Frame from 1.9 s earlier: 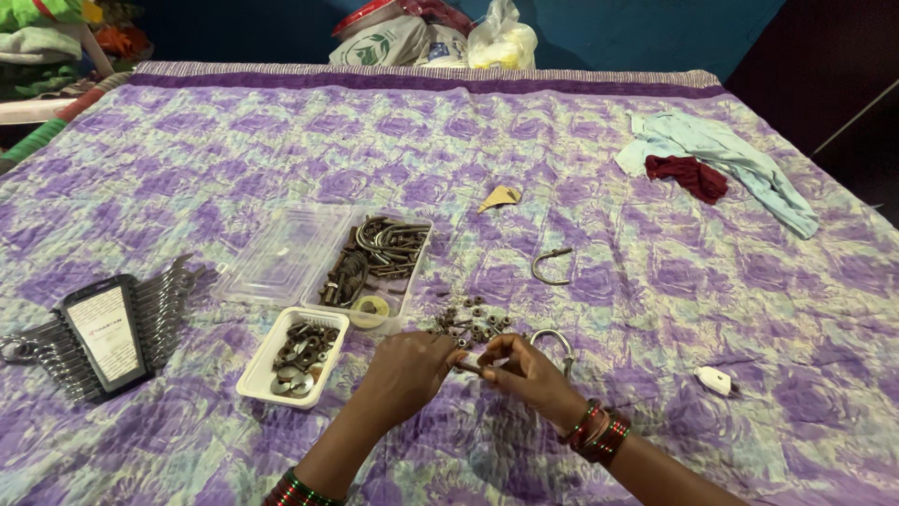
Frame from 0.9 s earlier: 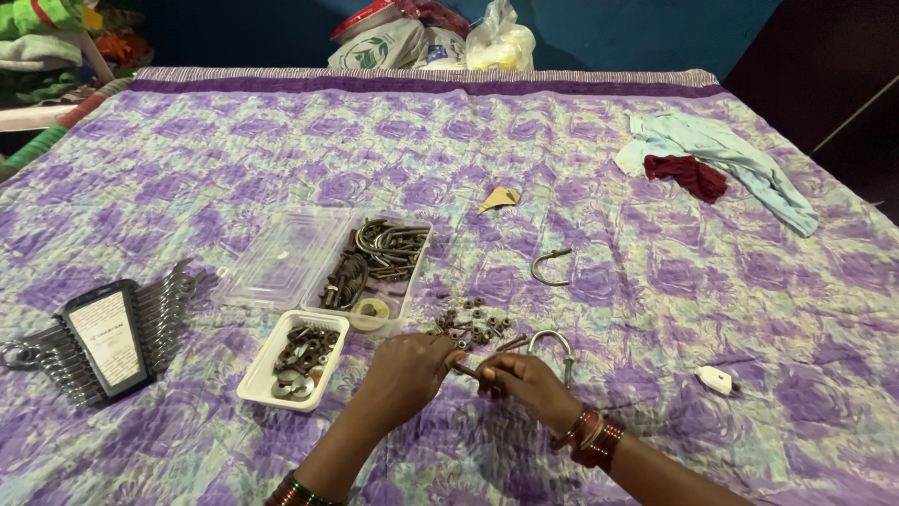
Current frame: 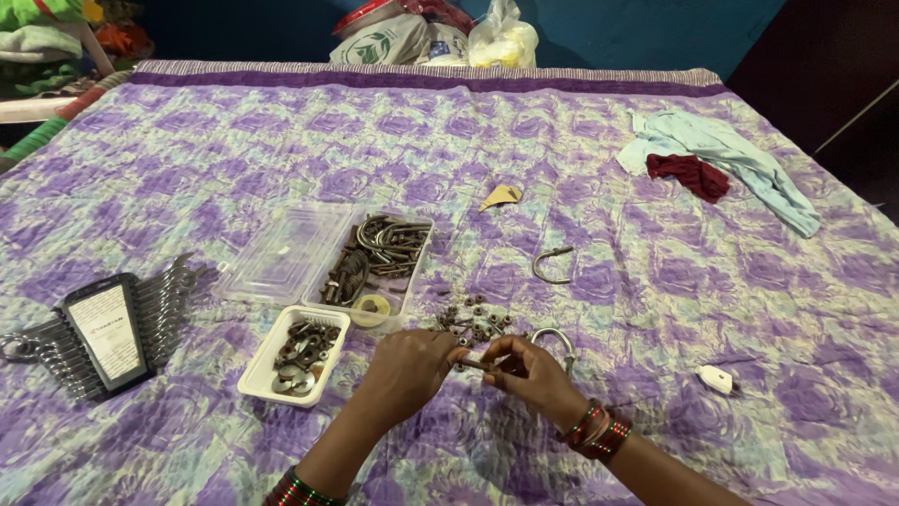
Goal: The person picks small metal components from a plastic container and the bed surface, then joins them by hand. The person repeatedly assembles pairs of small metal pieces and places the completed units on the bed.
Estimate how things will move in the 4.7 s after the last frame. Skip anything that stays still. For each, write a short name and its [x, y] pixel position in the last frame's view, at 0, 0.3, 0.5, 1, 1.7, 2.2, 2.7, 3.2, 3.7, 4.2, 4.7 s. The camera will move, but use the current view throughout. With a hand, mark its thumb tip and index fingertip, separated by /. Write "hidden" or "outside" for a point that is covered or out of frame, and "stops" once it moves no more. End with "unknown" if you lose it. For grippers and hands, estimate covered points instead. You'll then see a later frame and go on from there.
right hand: [488, 375]/[487, 364] [487, 376]/[483, 370] [492, 369]/[485, 362] [486, 369]/[478, 380] [489, 370]/[480, 367] [485, 372]/[478, 376] [489, 378]/[491, 368] [494, 373]/[487, 358] [493, 366]/[482, 376] [488, 377]/[487, 364] [493, 368]/[485, 353]

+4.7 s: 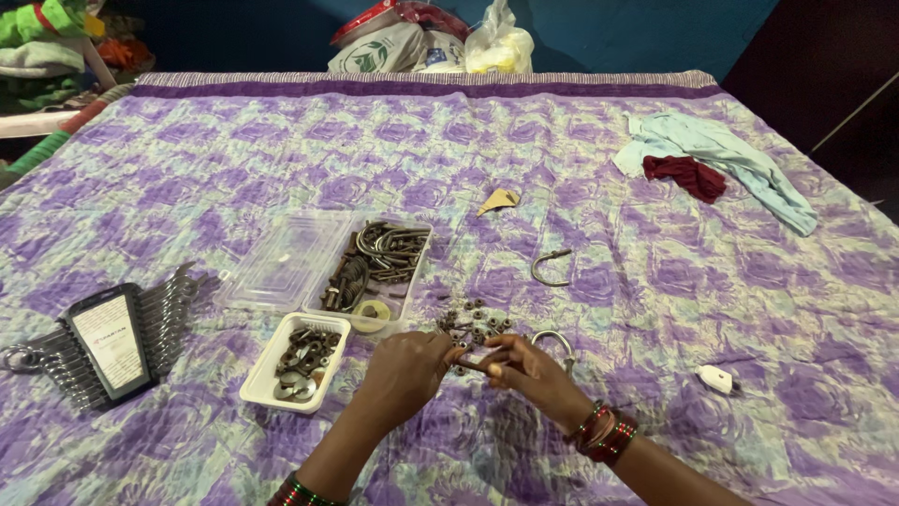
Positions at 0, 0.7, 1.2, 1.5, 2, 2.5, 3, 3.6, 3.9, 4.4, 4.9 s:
long dark threaded bolt: [475, 365] [481, 361] [477, 363] [479, 362] [474, 363] [475, 363] [478, 362] [475, 361] [474, 364] [475, 373] [469, 401]
left hand: [461, 350]/[441, 355] [463, 350]/[445, 353] [462, 348]/[444, 355] [460, 349]/[441, 354] [457, 347]/[438, 354] [459, 346]/[441, 352] [458, 346]/[440, 353] [455, 344]/[439, 350] [458, 346]/[440, 352] [462, 363]/[439, 362] [464, 369]/[449, 354]
right hand: [495, 369]/[487, 355] [498, 372]/[495, 357] [497, 372]/[490, 355] [497, 372]/[495, 354] [491, 371]/[483, 369] [494, 369]/[488, 374] [498, 374]/[489, 352] [487, 381]/[481, 377] [490, 375]/[488, 384] [491, 381]/[488, 382] [471, 400]/[473, 400]

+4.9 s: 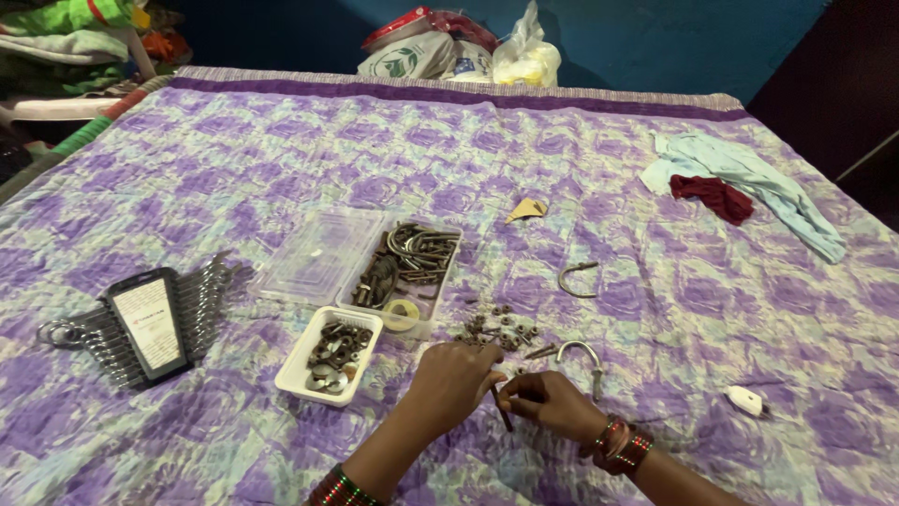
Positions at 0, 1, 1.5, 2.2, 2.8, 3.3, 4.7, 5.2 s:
long dark threaded bolt: [501, 408] [415, 264] hidden hidden hidden hidden hidden hidden
small silver sleeve nut: [503, 375] hidden hidden [310, 300] [359, 299] [424, 335] [454, 347] [429, 328]
short dark bolt: [542, 353] [542, 353] [542, 353] [542, 353] [542, 353] [542, 353] [545, 362] [558, 370]
left hand: [504, 375]/[488, 358] [331, 301]/[315, 301] [333, 302]/[317, 303] [313, 298]/[301, 301] [359, 309]/[349, 309] [429, 338]/[417, 331] [462, 356]/[448, 343] [430, 331]/[423, 323]
right hand: [504, 406]/[505, 407] [416, 270]/[436, 273] [403, 267]/[424, 267] [343, 294]/[349, 297] [555, 329]/[551, 319] [599, 357]/[596, 348] [563, 363]/[560, 359] [575, 372]/[562, 354]

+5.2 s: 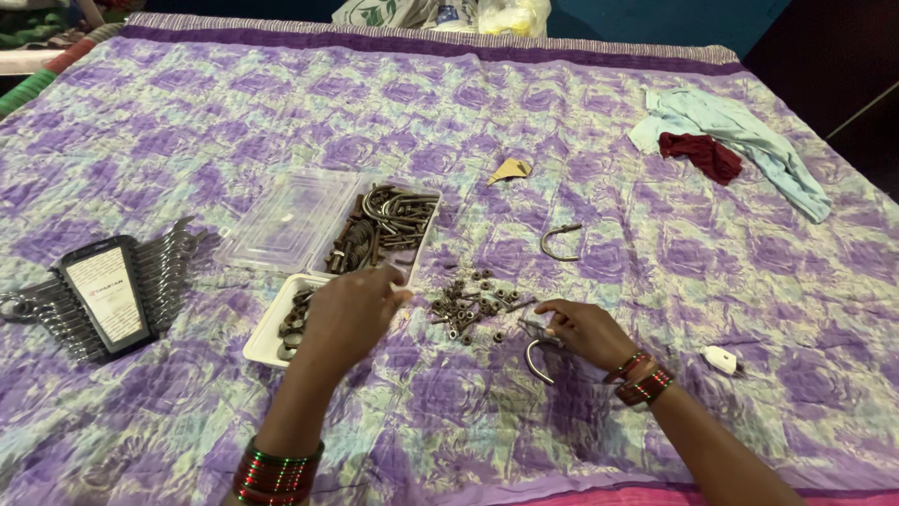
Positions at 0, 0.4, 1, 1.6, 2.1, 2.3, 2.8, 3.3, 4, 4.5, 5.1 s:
small silver sleeve nut: [402, 290] [284, 278] [291, 287] [300, 284] [314, 290] hidden hidden hidden hidden hidden hidden
short dark bolt: [535, 329] [516, 321] [409, 236] hidden hidden hidden hidden hidden hidden hidden hidden
short dark bolt: [521, 305] [521, 305] [521, 305] [521, 305] [518, 306] [509, 303] [406, 218] hidden hidden hidden hidden
left hand: [403, 293]/[396, 284] [297, 277]/[278, 273] [303, 287]/[284, 281] [310, 286]/[293, 278] [325, 291]/[306, 284] [326, 293]/[308, 284] [323, 290]/[305, 279] [324, 288]/[305, 277] [328, 291]/[307, 282] [330, 292]/[310, 283] [353, 299]/[336, 288]
right hand: [552, 331]/[540, 314] [538, 327]/[529, 319] [420, 231]/[414, 232] [508, 255]/[502, 250] [526, 310]/[528, 305] [515, 306]/[516, 300] [413, 221]/[412, 221] [395, 243]/[405, 244] [393, 233]/[396, 238] [418, 204]/[417, 203] [464, 298]/[455, 289]

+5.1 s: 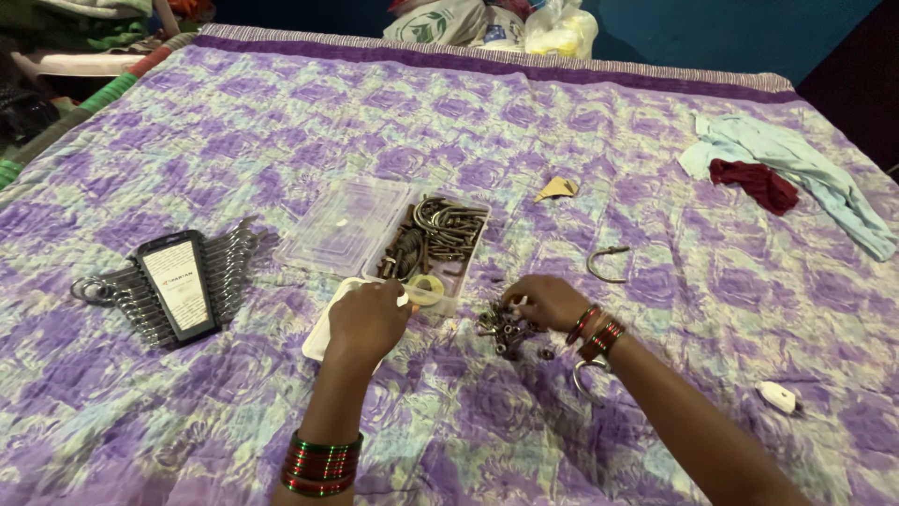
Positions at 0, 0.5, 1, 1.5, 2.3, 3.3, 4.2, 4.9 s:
short rusty bolt: [511, 308] [552, 348] [589, 345] [592, 348] [585, 340] [545, 336] [585, 345] [559, 348]
left hand: [414, 306]/[397, 294] [460, 326]/[445, 309] [511, 374]/[514, 340] [477, 343]/[461, 335] [484, 350]/[476, 331] [469, 292]/[464, 290] [457, 286]/[452, 281] [542, 349]/[536, 329]
right hand: [516, 313]/[507, 303] [571, 352]/[562, 341] [609, 346]/[602, 338] [610, 335]/[601, 325] [584, 323]/[576, 320] [556, 343]/[548, 332] [592, 338]/[590, 334] [571, 358]/[564, 347]

